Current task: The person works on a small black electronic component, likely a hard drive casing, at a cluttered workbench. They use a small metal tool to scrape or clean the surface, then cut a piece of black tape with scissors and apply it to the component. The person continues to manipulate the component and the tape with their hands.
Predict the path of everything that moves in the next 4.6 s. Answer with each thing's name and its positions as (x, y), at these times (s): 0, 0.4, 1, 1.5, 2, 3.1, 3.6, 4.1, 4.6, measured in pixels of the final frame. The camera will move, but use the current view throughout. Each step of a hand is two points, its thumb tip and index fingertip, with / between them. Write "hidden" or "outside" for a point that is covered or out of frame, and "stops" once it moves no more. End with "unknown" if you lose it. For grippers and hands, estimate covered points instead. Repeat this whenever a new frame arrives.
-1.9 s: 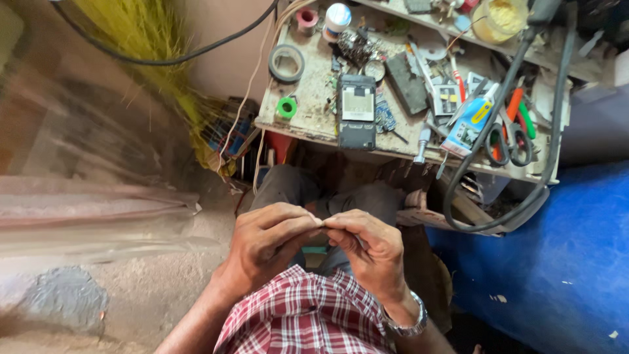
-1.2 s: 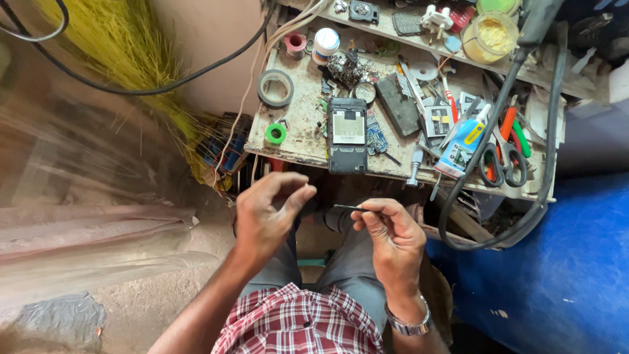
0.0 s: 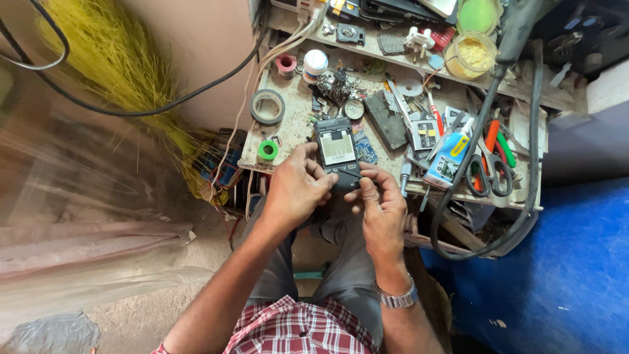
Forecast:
black smartphone with open back: (337, 154) (338, 155) (335, 175) (321, 231) (315, 243) (312, 246) (311, 247) stops
flat white-labelled phone battery: (337, 146) (338, 146) (335, 166) (321, 223) (315, 237) (313, 239) (311, 238) (313, 242) (312, 245)
thin black strip: (352, 174) (352, 175) (348, 191) (331, 252) (328, 259) (311, 263) (312, 262) hidden hidden
left hand: (334, 178)/(317, 146) (332, 180)/(319, 149) (326, 179)/(315, 156) (320, 234)/(295, 171) (313, 238)/(304, 193) (312, 237)/(300, 199) (308, 236)/(299, 199) (310, 240)/(302, 204) (309, 242)/(303, 208)
right hand: (364, 179)/(362, 171) (360, 181)/(360, 173) (358, 197)/(356, 192) (344, 259)/(347, 252) (343, 267)/(344, 260) (324, 262)/(323, 253) (332, 261)/(328, 256) (340, 273)/(307, 262) (334, 284)/(306, 265)

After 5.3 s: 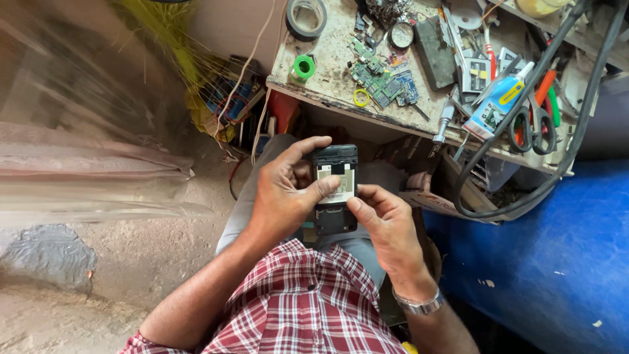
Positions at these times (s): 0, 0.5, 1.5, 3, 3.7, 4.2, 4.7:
black smartphone with open back: (335, 190) (331, 189) (329, 188) (328, 193) (326, 199) stops
flat white-labelled phone battery: (335, 183) (331, 183) (329, 182) (320, 201) (323, 211) stops
thin black strip: (335, 205) (335, 204) (333, 204) (338, 190) (335, 196) stops
left hand: (336, 182)/(328, 140) (326, 207)/(306, 140) (325, 206)/(302, 143) (324, 211)/(314, 200) (322, 191)/(329, 191) (321, 189)/(329, 190) (329, 208)/(332, 188)
right hand: (355, 203)/(348, 190) (353, 208)/(343, 189) (345, 203)/(338, 189) (340, 202)/(350, 191) (332, 210)/(349, 194) (339, 207)/(345, 195) (338, 203)/(346, 197)

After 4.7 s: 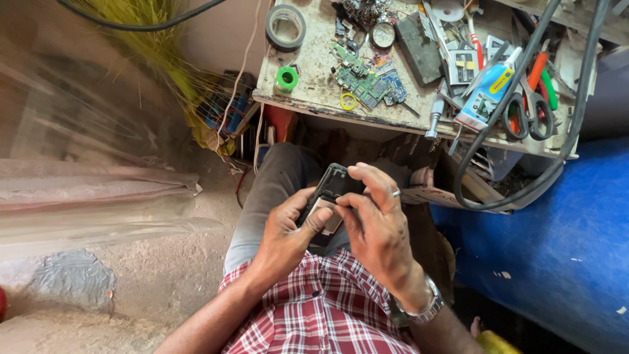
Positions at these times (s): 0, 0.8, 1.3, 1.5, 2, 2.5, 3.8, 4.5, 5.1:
right hand: (337, 205)/(344, 199) (343, 212)/(340, 195) (352, 219)/(333, 195) (353, 220)/(332, 197) (346, 214)/(334, 199) (346, 215)/(337, 196) (350, 221)/(335, 199) (356, 217)/(352, 204) (360, 210)/(358, 194)

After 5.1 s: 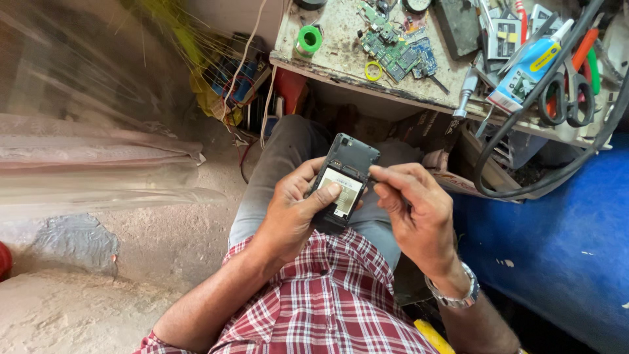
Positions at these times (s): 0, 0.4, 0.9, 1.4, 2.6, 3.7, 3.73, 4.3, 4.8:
black smartphone with open back: (342, 184) (342, 185) (342, 184) (341, 185) (318, 169) (344, 139) (345, 140) (339, 145) (341, 150)
flat white-labelled phone battery: (338, 194) (338, 196) (337, 198) (336, 200) (314, 182) (335, 156) (336, 157) (335, 159) (339, 165)
thin black strip: (354, 174) (345, 177) hidden hidden (398, 158) (430, 55) stops
left hand: (336, 185)/(343, 161) (338, 192)/(342, 164) (341, 194)/(342, 163) (341, 195)/(342, 163) (312, 173)/(317, 148) (337, 155)/(333, 121) (337, 155)/(333, 121) (305, 128)/(330, 118) (310, 133)/(334, 122)
right hand: (376, 187)/(375, 170) (369, 191)/(354, 175) (360, 195)/(352, 174) (360, 200)/(350, 175) (412, 171)/(414, 152) (359, 153)/(367, 129) (358, 154)/(367, 130) (358, 148)/(361, 138) (350, 161)/(353, 141)

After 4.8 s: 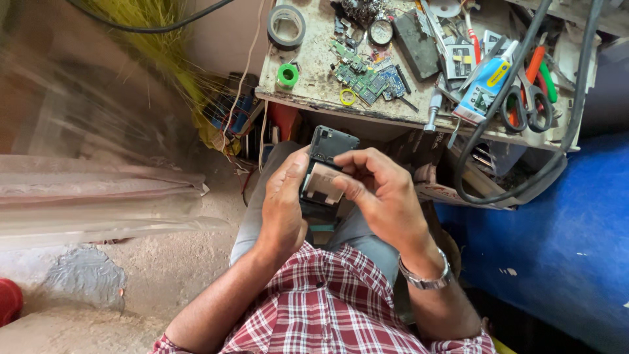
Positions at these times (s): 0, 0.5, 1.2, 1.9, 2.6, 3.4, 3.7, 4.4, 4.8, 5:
black smartphone with open back: (326, 172) (321, 172) (351, 78) (353, 72) (359, 77) (363, 73) stops
flat white-labelled phone battery: (325, 186) (394, 163) (516, 307) (469, 204) (444, 149) (429, 160) (434, 161) (415, 178) (395, 181) (390, 181)
left hand: (298, 158)/(321, 146) (314, 166)/(318, 141) (350, 71)/(337, 33) (355, 76)/(343, 25) (351, 68)/(344, 29) (411, 133)/(415, 108) (411, 153)/(420, 134) (399, 176)/(404, 159) (387, 176)/(389, 165) (380, 177)/(383, 167)
right hand: (335, 182)/(337, 163) (402, 172)/(392, 157) (454, 261)/(469, 260) (464, 266)/(474, 290) (445, 171)/(438, 153) (419, 172)/(423, 158) (418, 176)/(427, 160) (403, 192)/(409, 184) (389, 196)/(391, 191) (384, 197)/(387, 190)

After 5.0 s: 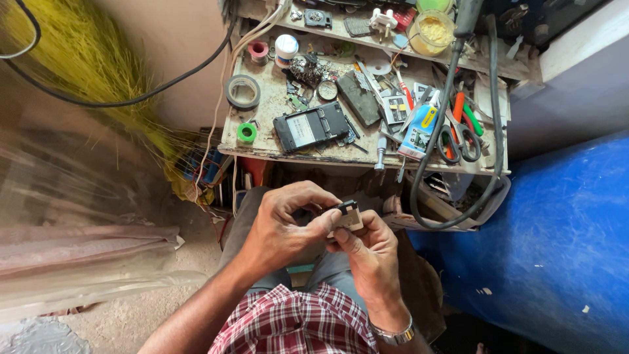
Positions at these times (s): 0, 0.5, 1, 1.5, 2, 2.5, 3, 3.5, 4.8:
flat white-labelled phone battery: (345, 217) (338, 212) (342, 218) (332, 217) (328, 222) (314, 211) (317, 206) (310, 181) (318, 124)
left hand: (333, 215)/(335, 206) (335, 219)/(330, 191) (337, 229)/(331, 212) (327, 222)/(326, 203) (317, 222)/(320, 214) (314, 211)/(315, 211) (316, 202)/(320, 209) (313, 179)/(312, 173) (312, 144)/(317, 126)
right hand: (344, 232)/(346, 225) (344, 230)/(342, 222) (341, 231)/(338, 223) (333, 232)/(331, 226) (323, 235)/(324, 229) (324, 223)/(311, 228) (327, 221)/(315, 228) (360, 207)/(353, 198) (426, 191)/(421, 181)

